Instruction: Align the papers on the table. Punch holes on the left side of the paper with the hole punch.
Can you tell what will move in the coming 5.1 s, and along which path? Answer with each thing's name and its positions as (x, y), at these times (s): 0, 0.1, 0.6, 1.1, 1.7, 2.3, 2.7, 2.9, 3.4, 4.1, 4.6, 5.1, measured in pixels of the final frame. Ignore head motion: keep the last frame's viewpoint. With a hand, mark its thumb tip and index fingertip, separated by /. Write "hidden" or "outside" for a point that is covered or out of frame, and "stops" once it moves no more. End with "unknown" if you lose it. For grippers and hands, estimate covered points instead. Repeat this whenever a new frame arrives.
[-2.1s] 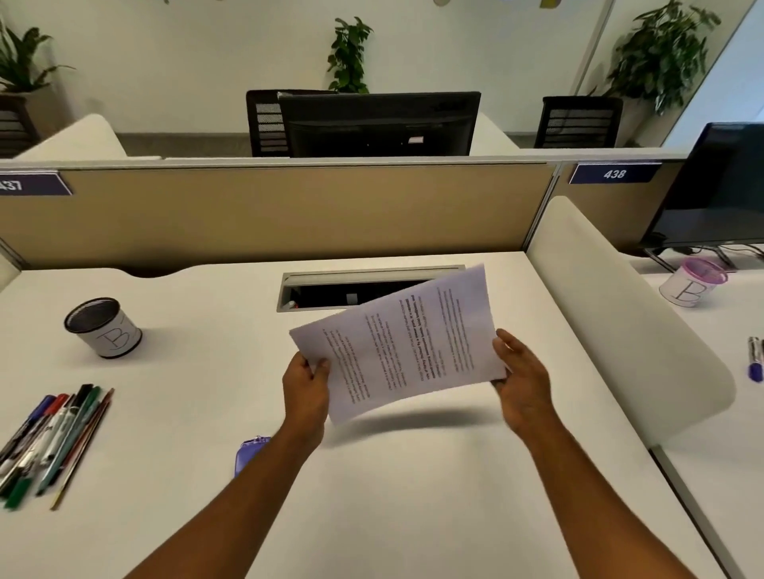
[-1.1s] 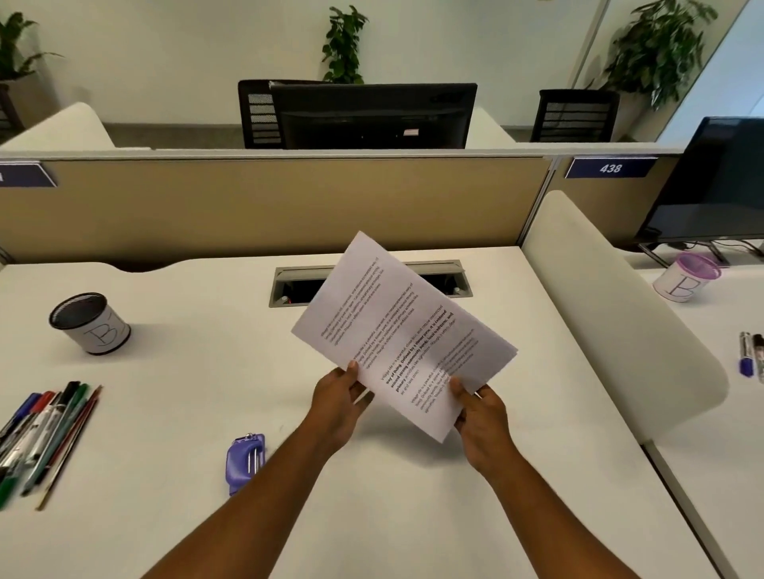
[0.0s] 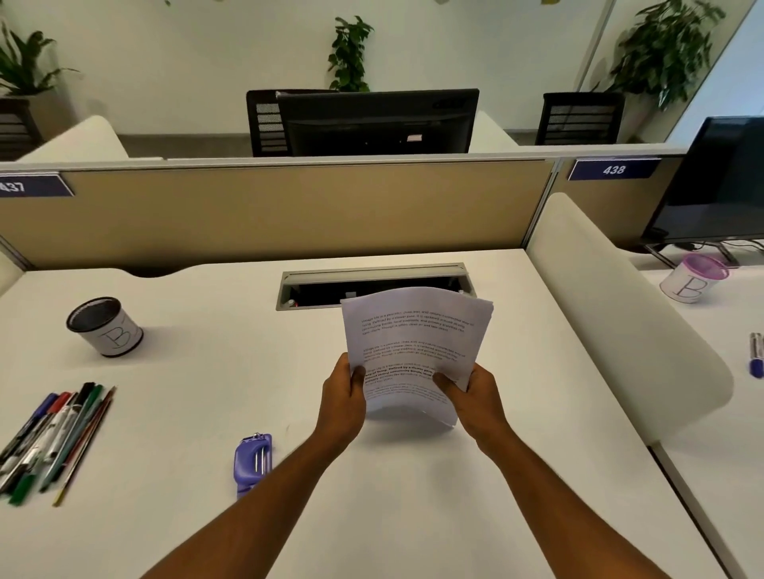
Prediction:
stack of printed papers: (413, 353) (412, 351) (387, 385) (353, 419) (336, 459) (332, 459) (323, 453) stops
purple hole punch: (252, 463) (252, 463) (252, 463) (252, 463) (236, 469) (231, 469) (228, 471) (226, 471) (220, 471) (212, 471) (208, 467) (207, 463)
left hand: (359, 369)/(368, 357) (360, 367)/(369, 354) (335, 388)/(351, 385) (250, 419)/(248, 416) (247, 454)/(241, 448) (250, 453)/(244, 448) (250, 454)/(243, 451) (251, 453)/(244, 453) (251, 453)/(243, 458) stops
right hand: (435, 372)/(439, 357) (435, 371)/(439, 358) (419, 385)/(419, 378) (379, 423)/(380, 415) (363, 464)/(364, 455) (356, 465)/(358, 457) (349, 458)/(351, 451) stops

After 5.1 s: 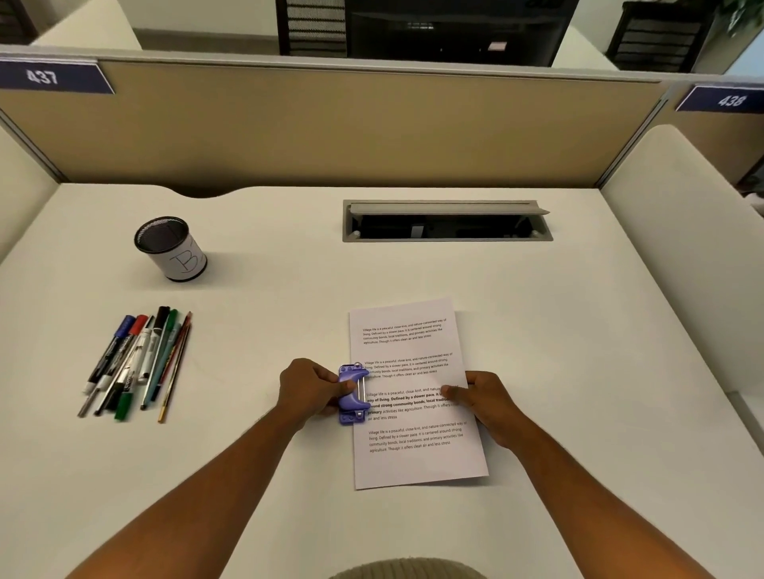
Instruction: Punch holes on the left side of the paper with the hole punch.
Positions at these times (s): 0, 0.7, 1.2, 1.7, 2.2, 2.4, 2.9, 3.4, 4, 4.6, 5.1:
stack of printed papers: (412, 390) (412, 390) (412, 392) (443, 386) (459, 361) (463, 341) (473, 318) (480, 309) (477, 291) (471, 325) (475, 324)
purple hole punch: (352, 394) (352, 398) (363, 428) (381, 461) (523, 464) stops
left hand: (354, 385)/(341, 389) (351, 390)/(331, 391) (359, 389)/(339, 392) (361, 386)/(341, 388) (406, 347)/(382, 337) (415, 344)/(419, 340) (418, 329)/(421, 322) (417, 324)/(407, 313) (391, 309)/(394, 299) (388, 325)/(389, 316) (393, 336)/(394, 326)
right hand: (439, 392)/(438, 384) (440, 392)/(439, 384) (440, 394)/(438, 385) (471, 390)/(471, 382) (490, 370)/(487, 358) (499, 351)/(499, 338) (506, 339)/(512, 328) (504, 337)/(506, 329) (516, 329)/(513, 313) (532, 342)/(543, 331) (530, 349)/(537, 341)

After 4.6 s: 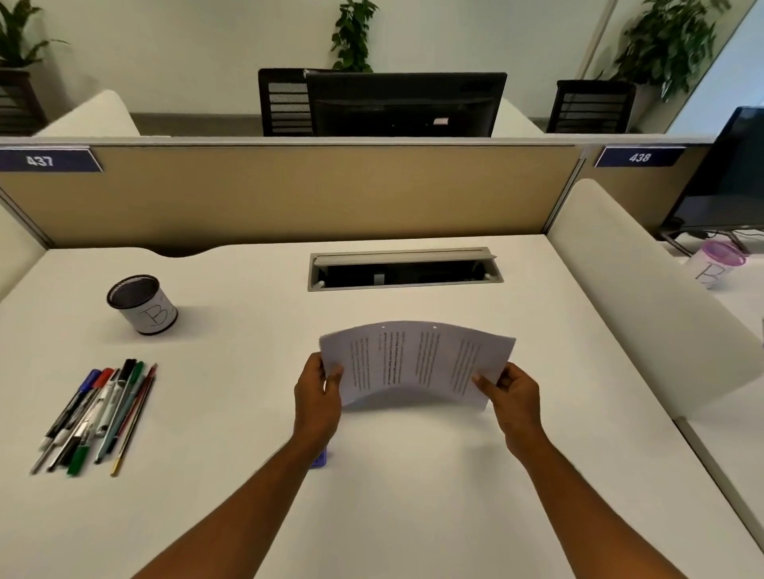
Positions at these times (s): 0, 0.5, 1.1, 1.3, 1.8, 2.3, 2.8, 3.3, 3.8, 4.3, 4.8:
stack of printed papers: (414, 362) (421, 361) (399, 323) (391, 323) (404, 335) (418, 325) (408, 321) (418, 362) (426, 350) (401, 325) (415, 352)
left hand: (335, 365)/(337, 356) (342, 376)/(345, 366) (363, 349)/(356, 336) (352, 340)/(346, 329) (352, 343)/(353, 334) (354, 361)/(322, 346) (333, 342)/(330, 332) (338, 374)/(338, 365) (357, 363)/(337, 368) (360, 348)/(363, 334) (358, 368)/(366, 358)
right hand: (474, 376)/(483, 364) (474, 383)/(482, 375) (427, 385)/(433, 370) (454, 368)/(457, 353) (448, 347)/(452, 344) (448, 347)/(449, 337) (464, 350)/(471, 332) (465, 379)/(477, 364) (462, 377)/(466, 366) (463, 364)/(468, 348) (447, 369)/(451, 356)

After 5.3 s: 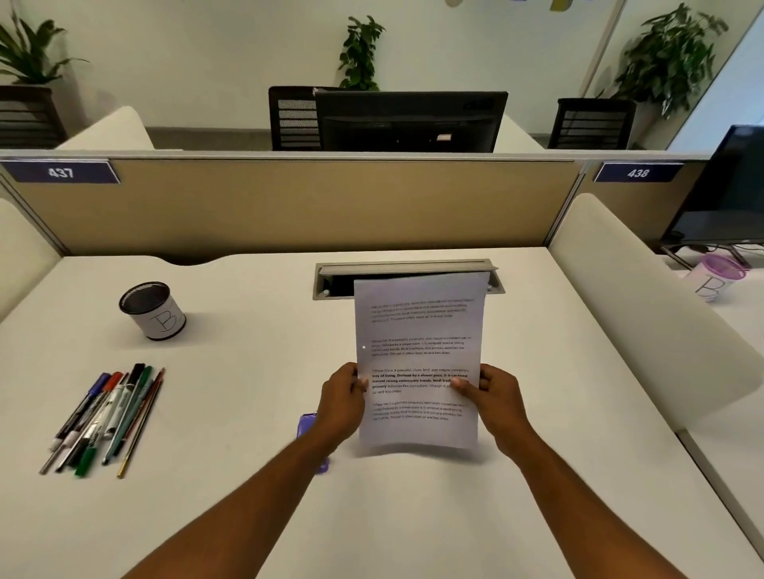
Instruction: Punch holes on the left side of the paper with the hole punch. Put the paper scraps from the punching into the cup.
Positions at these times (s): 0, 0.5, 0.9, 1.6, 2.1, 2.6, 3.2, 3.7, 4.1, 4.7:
stack of printed papers: (419, 363) (440, 380) (473, 374) (500, 357) (492, 352) (494, 351) stops
left hand: (359, 376)/(367, 376) (391, 393)/(400, 394) (430, 385)/(435, 385) (470, 358)/(462, 354) (461, 345)/(459, 350) (460, 350)/(466, 355) (453, 358)/(443, 364) (395, 380)/(379, 364) (307, 404)/(293, 384) (267, 440)/(251, 402)
right hand: (452, 380)/(456, 370) (487, 388)/(484, 380) (524, 382)/(523, 374) (546, 358)/(547, 350) (540, 348)/(539, 344) (542, 346)/(539, 347) (528, 353)/(536, 346) (493, 377)/(500, 367) (425, 406)/(428, 395) (322, 423)/(330, 416)

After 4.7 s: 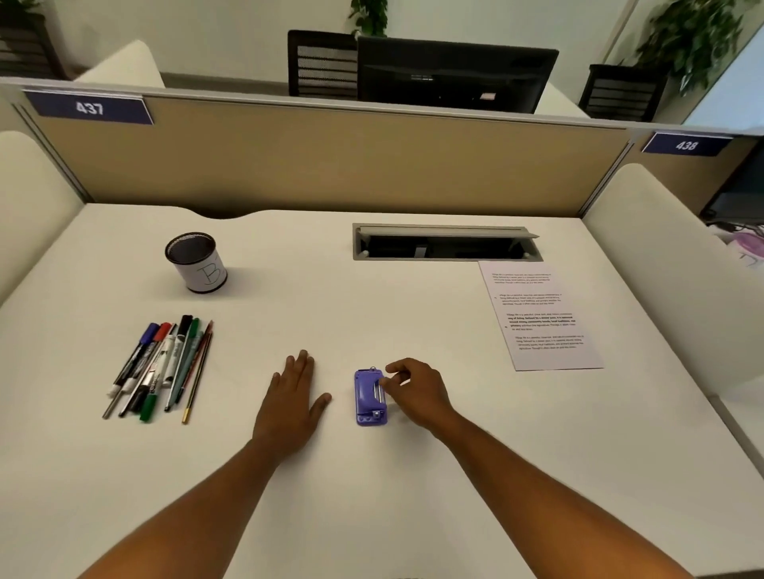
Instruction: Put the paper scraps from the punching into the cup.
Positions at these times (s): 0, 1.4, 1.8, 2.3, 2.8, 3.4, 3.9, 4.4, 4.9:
purple hole punch: (370, 396) (356, 387) (381, 371) (446, 376) stops
right hand: (382, 378)/(388, 371) (339, 378)/(377, 370) (368, 359)/(396, 352) (434, 366)/(460, 358) (382, 381)/(377, 369) (388, 402)/(374, 385) (380, 414)/(378, 404) (370, 408)/(367, 403) (378, 408)/(375, 409)

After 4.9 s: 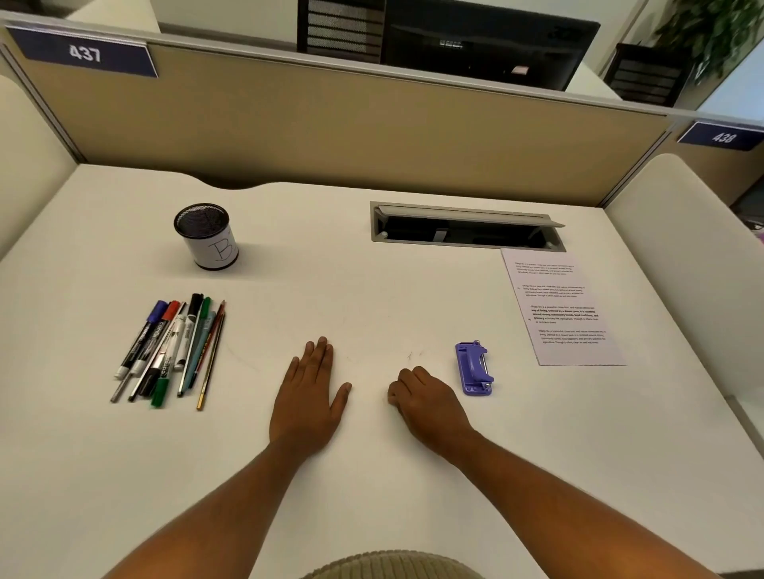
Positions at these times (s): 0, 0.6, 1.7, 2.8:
left hand: (343, 383)/(325, 346) (344, 383)/(325, 346) (285, 341)/(266, 308) (284, 339)/(265, 307)
right hand: (402, 399)/(400, 401) (421, 381)/(412, 388) (281, 233)/(275, 244) (211, 204)/(205, 204)

